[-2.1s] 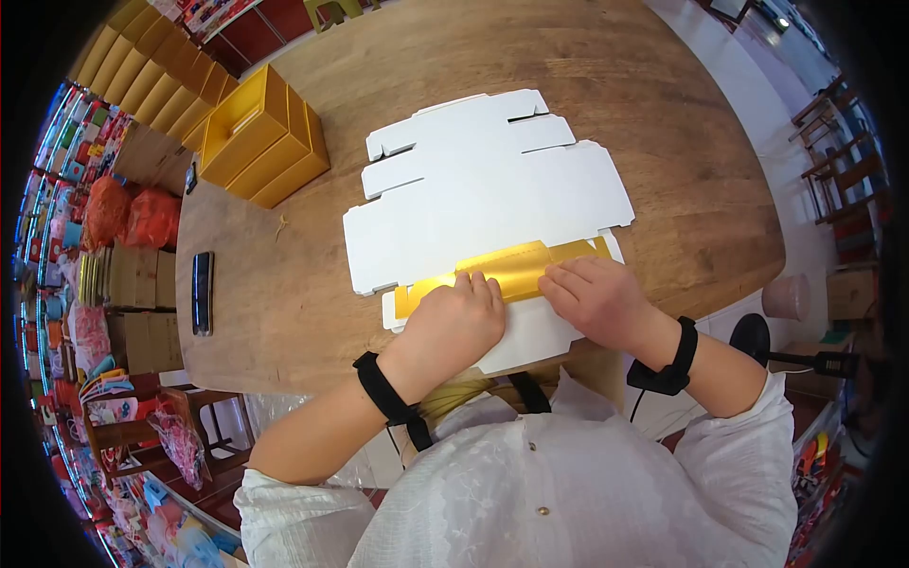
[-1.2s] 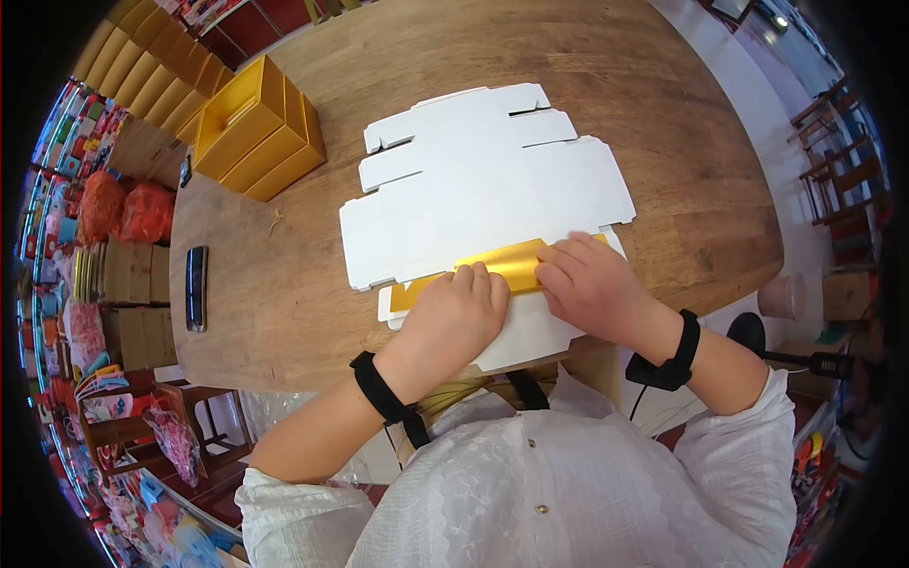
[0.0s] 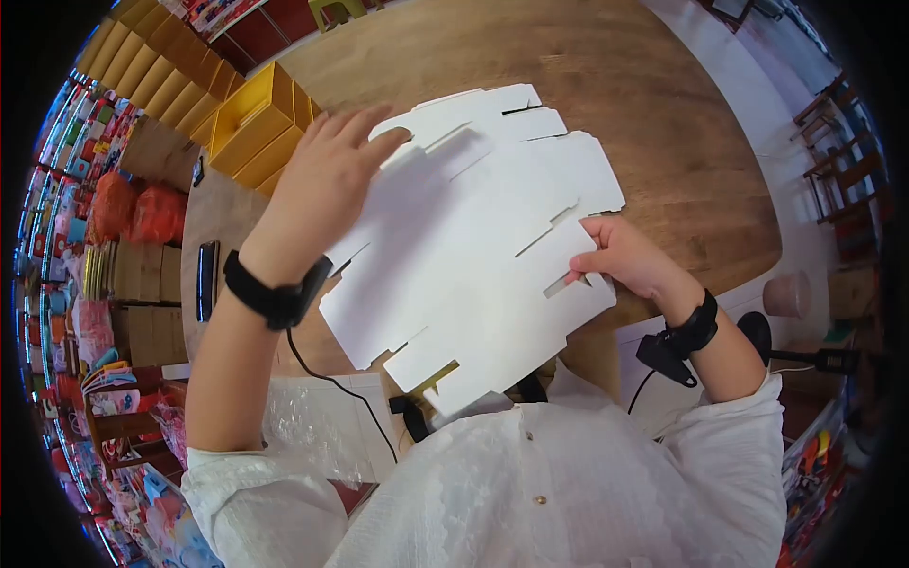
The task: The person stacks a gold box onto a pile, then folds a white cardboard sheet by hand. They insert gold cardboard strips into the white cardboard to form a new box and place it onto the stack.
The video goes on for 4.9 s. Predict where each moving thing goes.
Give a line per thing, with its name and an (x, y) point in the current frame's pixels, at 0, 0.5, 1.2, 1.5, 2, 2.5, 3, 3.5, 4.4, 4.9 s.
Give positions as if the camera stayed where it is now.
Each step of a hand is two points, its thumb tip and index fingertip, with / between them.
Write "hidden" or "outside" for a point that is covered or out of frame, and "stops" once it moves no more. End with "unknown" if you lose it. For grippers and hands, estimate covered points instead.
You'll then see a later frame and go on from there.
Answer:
gold and white cardboard box: (466, 270) (481, 240) (471, 212) (475, 208) (475, 206) (477, 202) (475, 203) (473, 205) (537, 266) (502, 291)
left hand: (370, 172)/(397, 137) (481, 361)/(511, 299) (463, 263)/(449, 269) (466, 272)/(456, 260) (465, 310)/(476, 279) (467, 311)/(477, 276) (470, 313)/(479, 278) (473, 307)/(480, 280) (401, 265)/(420, 236) (413, 361)/(420, 302)
right hand: (570, 262)/(555, 250) (606, 247)/(601, 219) (529, 253)/(538, 240) (528, 260)/(537, 240) (553, 285)/(544, 272) (551, 284)/(544, 270) (551, 284)/(544, 273) (546, 280)/(544, 274) (604, 306)/(592, 274) (594, 378)/(607, 292)

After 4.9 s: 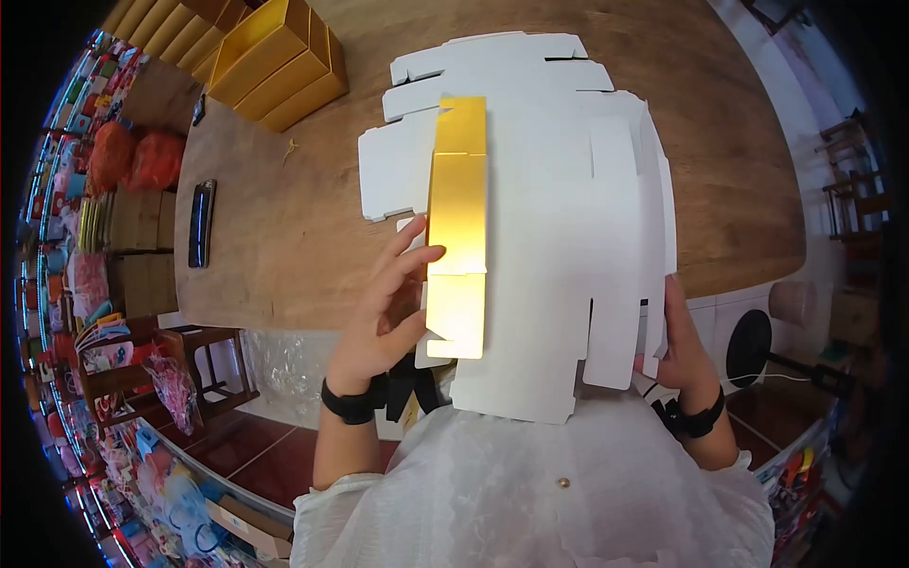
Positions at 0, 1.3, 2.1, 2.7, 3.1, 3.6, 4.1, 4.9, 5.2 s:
gold and white cardboard box: (537, 248) (527, 203) (527, 208) (518, 201) (520, 192) (518, 195) (513, 196) (517, 177) (499, 206)
left hand: (427, 321)/(443, 253) (484, 271)/(487, 261) (493, 279)/(502, 265) (464, 281)/(472, 228) (516, 291)/(528, 260) (508, 282)/(497, 270) (534, 289)/(483, 276) (448, 235)/(467, 194) (447, 275)/(474, 234)
right hand: (621, 357)/(646, 265) (586, 266)/(582, 264) (603, 307)/(594, 301) (585, 269)/(599, 256) (579, 259)/(585, 219) (559, 273)/(576, 261) (544, 269)/(571, 266) (539, 306)/(497, 266) (615, 224)/(568, 186)

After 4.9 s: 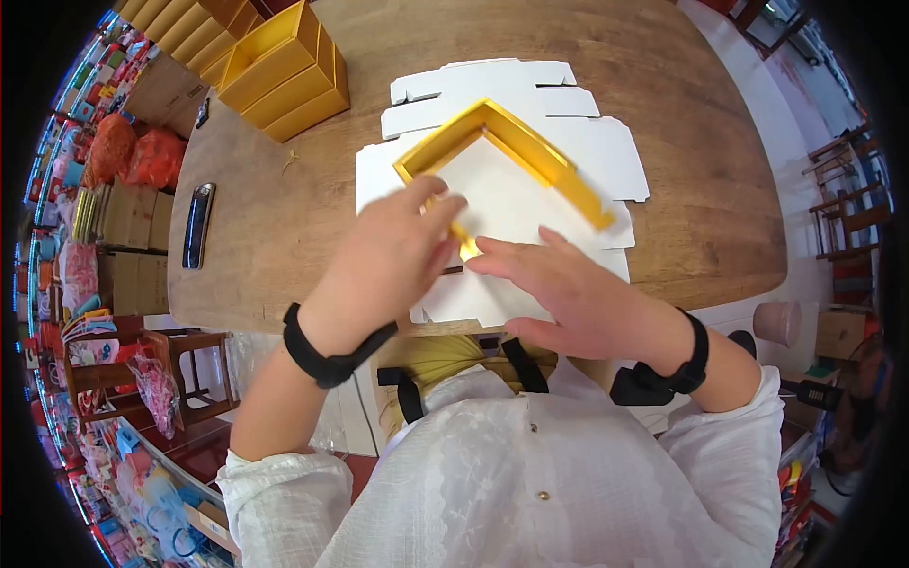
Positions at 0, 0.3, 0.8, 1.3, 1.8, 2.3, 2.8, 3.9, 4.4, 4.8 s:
gold and white cardboard box: (504, 196) (487, 222) (490, 211) (490, 209) (489, 218) (490, 220) (483, 218) (487, 214) (328, 51) (236, 27)
left hand: (438, 248)/(458, 210) (436, 285)/(463, 248) (454, 258)/(454, 254) (455, 266)/(456, 264) (459, 282)/(454, 281) (459, 285)/(453, 282) (452, 278)/(453, 238) (489, 294)/(454, 281) (282, 169)/(274, 134) (207, 79)/(200, 68)
right hand: (521, 316)/(483, 277) (595, 241)/(552, 206) (538, 253)/(547, 250) (571, 240)/(569, 237) (543, 292)/(533, 267) (552, 296)/(560, 297) (533, 270)/(533, 205) (516, 285)/(532, 273) (396, 143)/(386, 108) (287, 27)/outside

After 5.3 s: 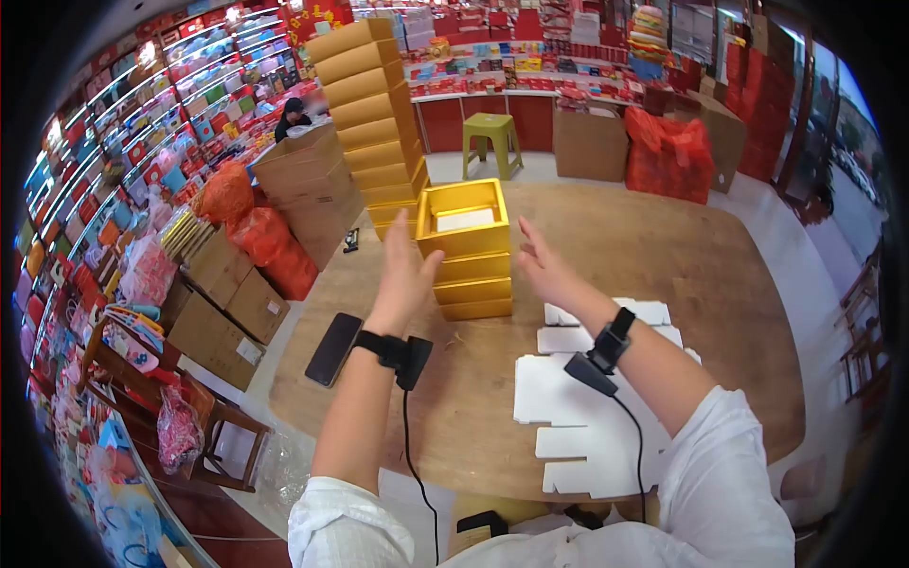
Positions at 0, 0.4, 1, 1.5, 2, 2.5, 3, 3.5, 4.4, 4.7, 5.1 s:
gold and white cardboard box: (596, 402) (596, 402) (600, 394) (598, 384) (602, 383) (602, 381) (603, 367) (649, 392) (603, 394) (605, 379) (599, 374)
left hand: (429, 250)/(406, 210) (590, 496)/(594, 462) (608, 491)/(608, 460) (602, 419)/(592, 416) (611, 459)/(620, 436) (593, 454)/(612, 433) (603, 409)/(614, 394) (608, 394)/(632, 391) (595, 476)/(624, 444) (607, 446)/(612, 432) (609, 420)/(599, 418)
right hand: (520, 253)/(522, 216) (653, 429)/(640, 415) (650, 468)/(648, 448) (647, 423)/(656, 419) (657, 419)/(662, 410) (649, 449)/(651, 442) (644, 417)/(643, 397) (706, 445)/(686, 434) (656, 517)/(641, 497) (660, 449)/(646, 427) (650, 429)/(664, 417)

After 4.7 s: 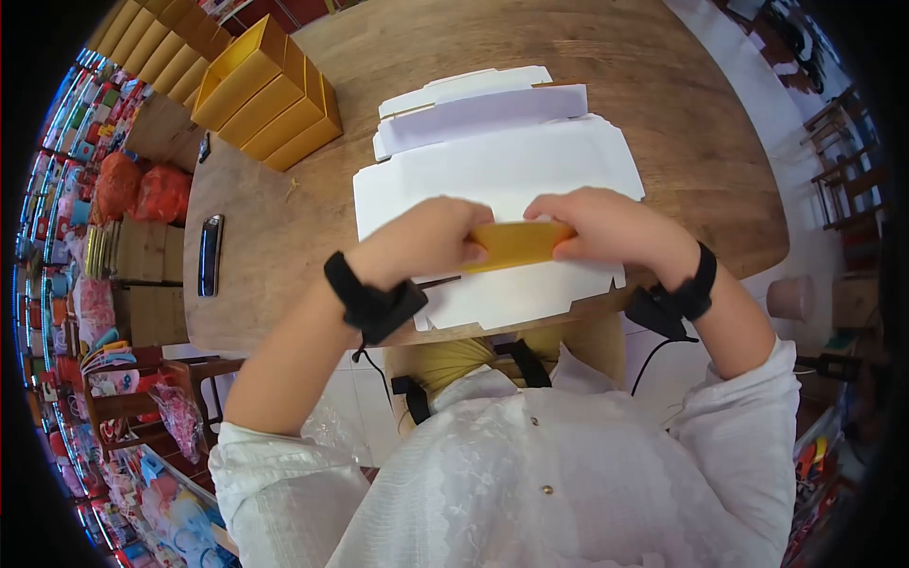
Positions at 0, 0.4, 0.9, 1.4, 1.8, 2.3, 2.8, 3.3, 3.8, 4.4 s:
gold and white cardboard box: (497, 173) (491, 169) (486, 167) (488, 170) (487, 169) (517, 133) (549, 119) (501, 258) (498, 262) (470, 240)
left hand: (480, 258)/(486, 237) (480, 220)/(469, 221) (501, 268)/(501, 240) (479, 264)/(485, 242) (478, 264)/(485, 234) (466, 205)/(466, 177) (474, 163)/(488, 152) (379, 277)/(410, 239) (389, 335)/(440, 270) (400, 270)/(424, 226)
right hand: (568, 252)/(539, 222) (547, 224)/(568, 205) (556, 223)/(567, 199) (565, 236)/(558, 229) (560, 232)/(557, 225) (540, 192)/(515, 167) (548, 292)/(535, 280) (577, 321)/(580, 238) (588, 344)/(577, 266) (526, 270)/(517, 259)

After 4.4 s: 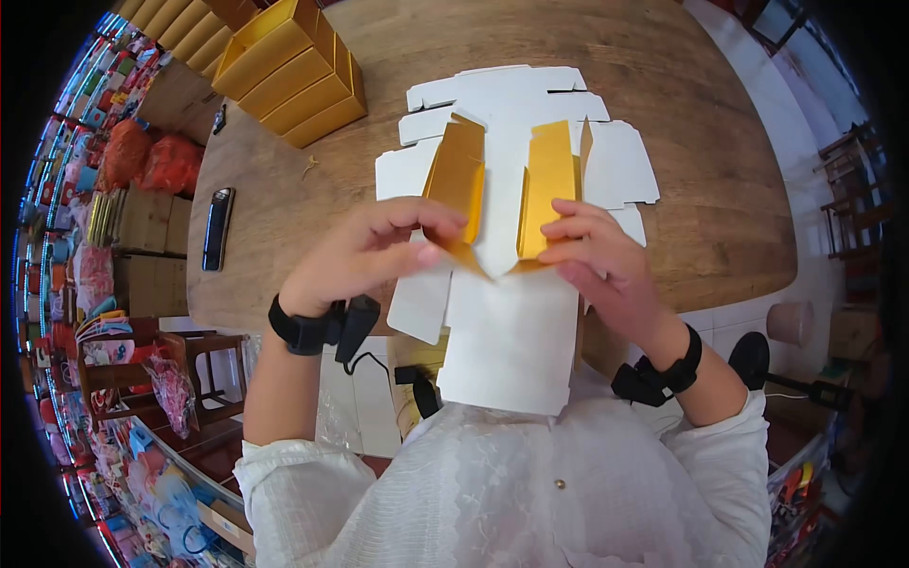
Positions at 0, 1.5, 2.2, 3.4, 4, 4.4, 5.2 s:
gold and white cardboard box: (504, 234) (517, 208) (510, 217) (506, 216) (525, 225) (526, 218) (538, 211)
left hand: (433, 258)/(458, 216) (488, 262)/(489, 253) (491, 283)/(490, 274) (500, 293)/(481, 279) (487, 281)/(479, 254) (453, 264)/(475, 237) (508, 241)/(498, 240)
right hand: (555, 270)/(547, 258) (578, 265)/(578, 252) (577, 301)/(575, 298) (538, 291)/(558, 276) (585, 227)/(576, 216) (576, 268)/(551, 236) (569, 255)/(574, 253)

